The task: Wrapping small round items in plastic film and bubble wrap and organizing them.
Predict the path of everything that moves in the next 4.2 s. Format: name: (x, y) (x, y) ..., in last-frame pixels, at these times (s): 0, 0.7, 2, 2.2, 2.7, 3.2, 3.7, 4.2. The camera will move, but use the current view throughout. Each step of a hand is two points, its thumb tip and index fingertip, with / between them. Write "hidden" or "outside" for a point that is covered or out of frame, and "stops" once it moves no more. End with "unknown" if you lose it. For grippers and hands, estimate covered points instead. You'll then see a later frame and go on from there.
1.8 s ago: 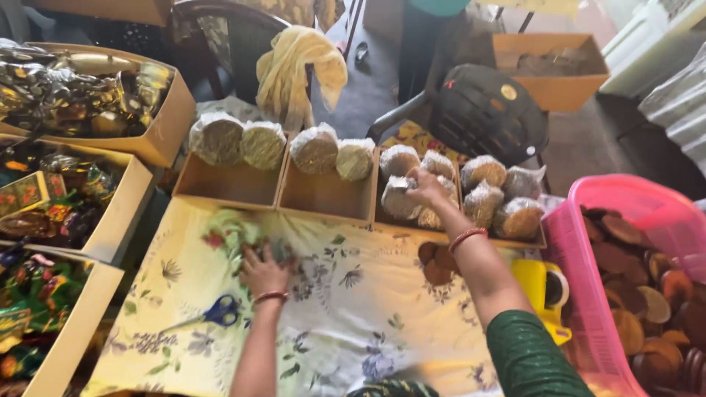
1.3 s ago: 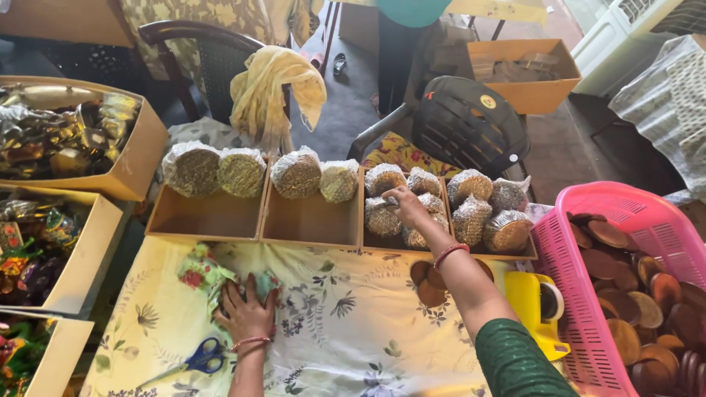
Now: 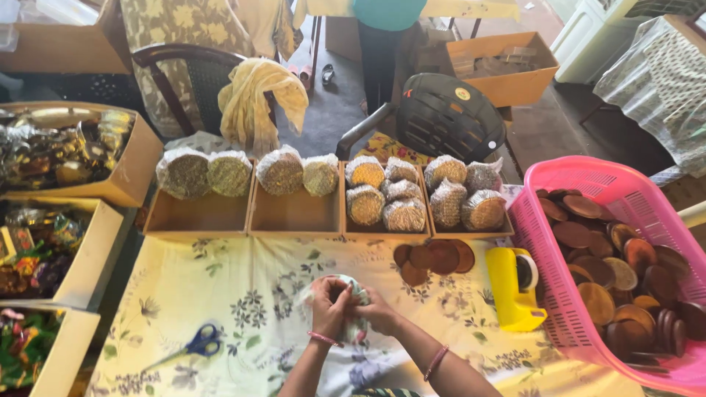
small floral wiping cloth: (344, 303) (338, 334) (356, 329) (348, 334) (356, 378) (381, 309) (365, 302) (365, 302)
round wooden coaster holder: hidden hidden hidden outside (328, 308) (356, 299) (355, 310) (358, 302)
left hand: (349, 290)/(345, 288) (337, 380)/(329, 361) outside outside (301, 312)/(312, 300) (336, 290)/(352, 291) (343, 291)/(359, 287) (344, 288)/(363, 287)
right hand: (346, 315)/(337, 291) (346, 324)/(337, 316) (353, 327)/(349, 321) (348, 335)/(339, 311) (352, 396)/(347, 365) (369, 332)/(369, 313) (367, 326)/(356, 308) (355, 336)/(353, 301)

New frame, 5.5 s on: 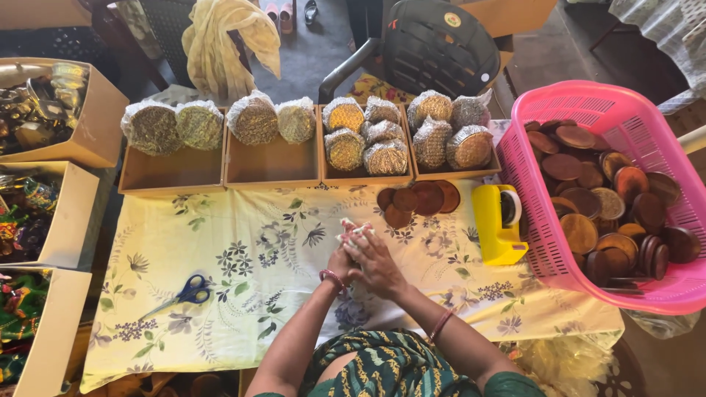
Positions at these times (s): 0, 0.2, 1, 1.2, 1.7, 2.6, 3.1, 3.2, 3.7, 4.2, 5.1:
small floral wiping cloth: (354, 235) (364, 229) (362, 226) (354, 232) (357, 229) (359, 223) (345, 219) (352, 217) (349, 218) (345, 214) (362, 230)
round wooden coaster holder: (352, 245) (358, 248) (361, 248) (352, 248) (355, 245) (341, 231) (340, 236) (350, 237) stops
left hand: (367, 256)/(361, 233) (366, 264)/(356, 243) (366, 267)/(359, 244) (370, 263)/(364, 236) (370, 258)/(368, 242) (339, 232)/(347, 220) (315, 222)/(347, 206) (328, 228)/(353, 215) (358, 257)/(351, 228) (359, 254)/(352, 233) (367, 250)/(358, 239)
right hand: (350, 266)/(349, 239) (358, 238)/(359, 222) (361, 227)/(360, 223) (338, 266)/(339, 243) (347, 246)/(345, 235) (353, 249)/(357, 226) (341, 256)/(333, 235) (352, 236)/(342, 224) (360, 217)/(351, 210) (354, 219)/(343, 212) (364, 217)/(346, 218)

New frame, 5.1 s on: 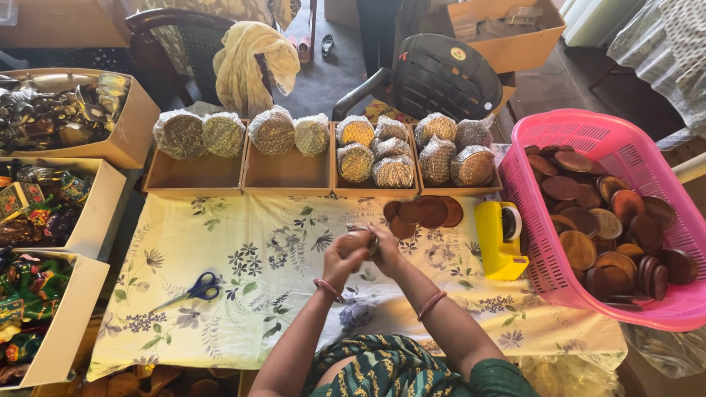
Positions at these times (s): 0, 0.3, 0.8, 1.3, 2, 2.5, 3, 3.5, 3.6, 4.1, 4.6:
small floral wiping cloth: (367, 238) (347, 245) (347, 256) (371, 236) (358, 233) (374, 225) (356, 238) (354, 235) (364, 221) (354, 220) (373, 218)
round wooden coaster holder: (354, 245) (353, 250) (345, 259) (348, 250) (351, 243) (347, 240) (355, 238) (349, 243) (348, 239) (353, 237) (356, 238)
left hand: (371, 256)/(363, 245) (327, 235)/(349, 232) (333, 249)/(350, 243) (331, 238)/(351, 234) (337, 232)/(356, 223) (329, 229)/(349, 224) (328, 230)/(350, 222) (339, 231)/(356, 226) (334, 226)/(348, 218) (340, 221)/(364, 223) (344, 222)/(365, 225)
right hand: (370, 226)/(352, 226) (339, 261)/(330, 245) (332, 280)/(334, 245) (350, 259)/(361, 225) (341, 257)/(345, 222) (350, 254)/(359, 217) (335, 284)/(333, 244) (339, 264)/(342, 225) (348, 247)/(355, 211) (358, 227)/(356, 213) (355, 232)/(355, 218)

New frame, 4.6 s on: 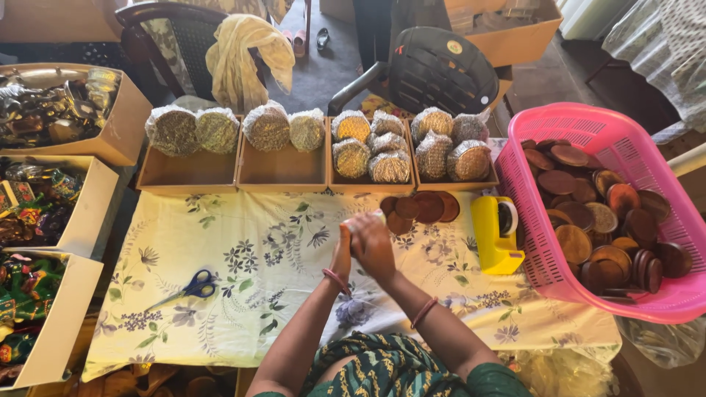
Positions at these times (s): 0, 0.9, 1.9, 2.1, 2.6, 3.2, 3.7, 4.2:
small floral wiping cloth: (372, 218) (362, 242) (368, 220) (361, 218) (365, 220) (369, 235) (353, 224) (370, 229)
left hand: (342, 223)/(364, 225) (331, 225)/(353, 220) (335, 225)/(361, 218) (365, 238)/(364, 236) (339, 229)/(353, 219) (328, 223)/(349, 215) (328, 217)/(358, 213) (356, 226)/(364, 227)
right hand: (354, 233)/(353, 219) (348, 264)/(351, 240) (353, 240)/(353, 222) (366, 214)/(366, 212) (359, 241)/(357, 222) (360, 252)/(373, 228) (343, 252)/(339, 232) (375, 212)/(367, 213)

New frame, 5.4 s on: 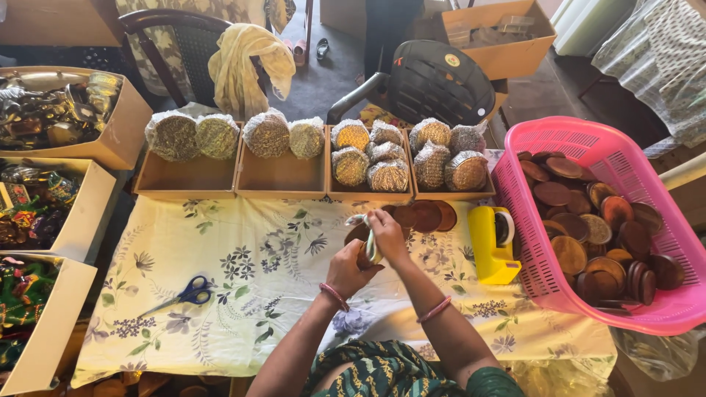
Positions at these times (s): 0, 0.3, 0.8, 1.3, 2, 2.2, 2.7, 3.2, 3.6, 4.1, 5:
small floral wiping cloth: (368, 235) (368, 235) (370, 237) (386, 209) (377, 221) (392, 220) (355, 233) (347, 260) (354, 247) (371, 249) (349, 245)
round wooden coaster holder: (360, 245) (360, 246) (359, 232) (371, 246) (357, 239) (351, 232) (343, 245) (348, 239) (348, 241) (357, 254) (344, 261)
left hand: (382, 267)/(366, 250) (381, 267)/(365, 251) (339, 232)/(353, 219) (381, 268)/(363, 245) (357, 261)/(354, 243) (352, 255)/(342, 238) (325, 228)/(343, 232) (315, 239)/(332, 236) (324, 236)/(337, 228) (336, 234)/(336, 234) (335, 237)/(358, 234)
right hand: (372, 213)/(367, 219) (373, 218)/(368, 218) (370, 246)/(370, 231) (390, 204)/(387, 197) (381, 222)/(385, 207) (400, 218)/(400, 203) (346, 251)/(343, 231) (347, 278)/(336, 276) (355, 265)/(343, 257) (369, 235)/(369, 235) (352, 267)/(344, 248)

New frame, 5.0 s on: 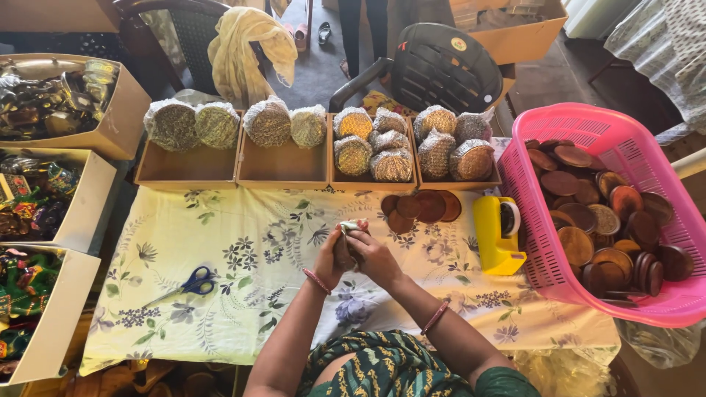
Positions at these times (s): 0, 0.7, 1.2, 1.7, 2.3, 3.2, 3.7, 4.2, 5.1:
small floral wiping cloth: (351, 234) (354, 236) (359, 242) (360, 230) (364, 227) (361, 230) (367, 236) (360, 224) (364, 225)
left hand: (337, 226)/(361, 223) (346, 238)/(349, 219) (339, 230)/(354, 220) (343, 232)/(353, 224) (343, 226)/(354, 216) (346, 236)/(347, 217) (339, 225)/(350, 216) (354, 234)/(354, 212) (350, 234)/(351, 213)
right hand: (354, 256)/(346, 237) (354, 244)/(358, 232) (356, 243)/(357, 235) (359, 241)/(362, 232) (359, 247)/(362, 237) (358, 235)/(359, 231) (360, 245)/(359, 238) (362, 239)/(362, 229) (365, 237)/(367, 233)

